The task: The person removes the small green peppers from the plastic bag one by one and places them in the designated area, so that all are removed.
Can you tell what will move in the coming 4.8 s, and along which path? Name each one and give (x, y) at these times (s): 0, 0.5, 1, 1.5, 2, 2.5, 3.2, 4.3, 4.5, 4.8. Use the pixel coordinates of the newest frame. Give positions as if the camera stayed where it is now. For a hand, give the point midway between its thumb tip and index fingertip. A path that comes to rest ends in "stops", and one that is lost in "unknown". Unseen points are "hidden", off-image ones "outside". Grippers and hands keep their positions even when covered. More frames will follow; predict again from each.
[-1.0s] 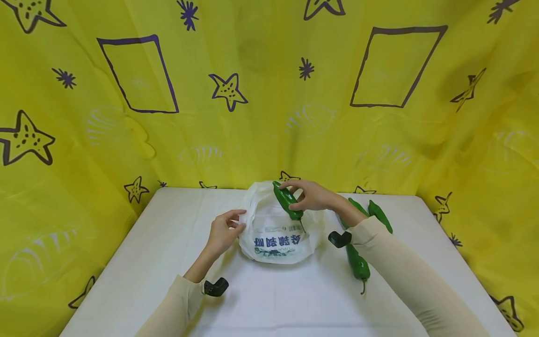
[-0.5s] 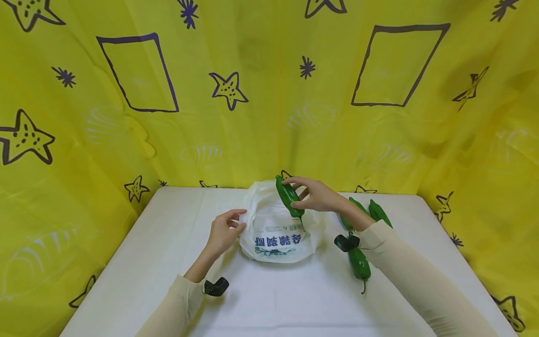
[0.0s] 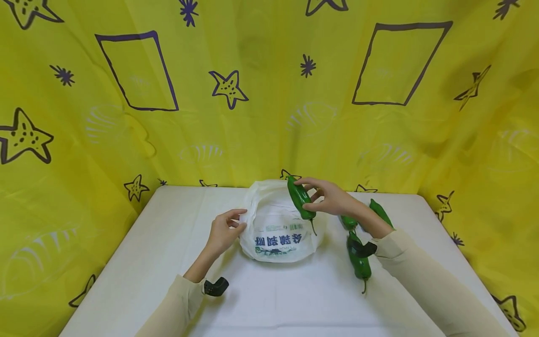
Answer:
green pepper: (301, 199) (320, 205) (340, 214) (354, 223) (372, 236) (379, 247) (381, 256) stops
right hand: (304, 197) (323, 203) (343, 212) (359, 220) (377, 230) (385, 240) (386, 249) (385, 254) stops

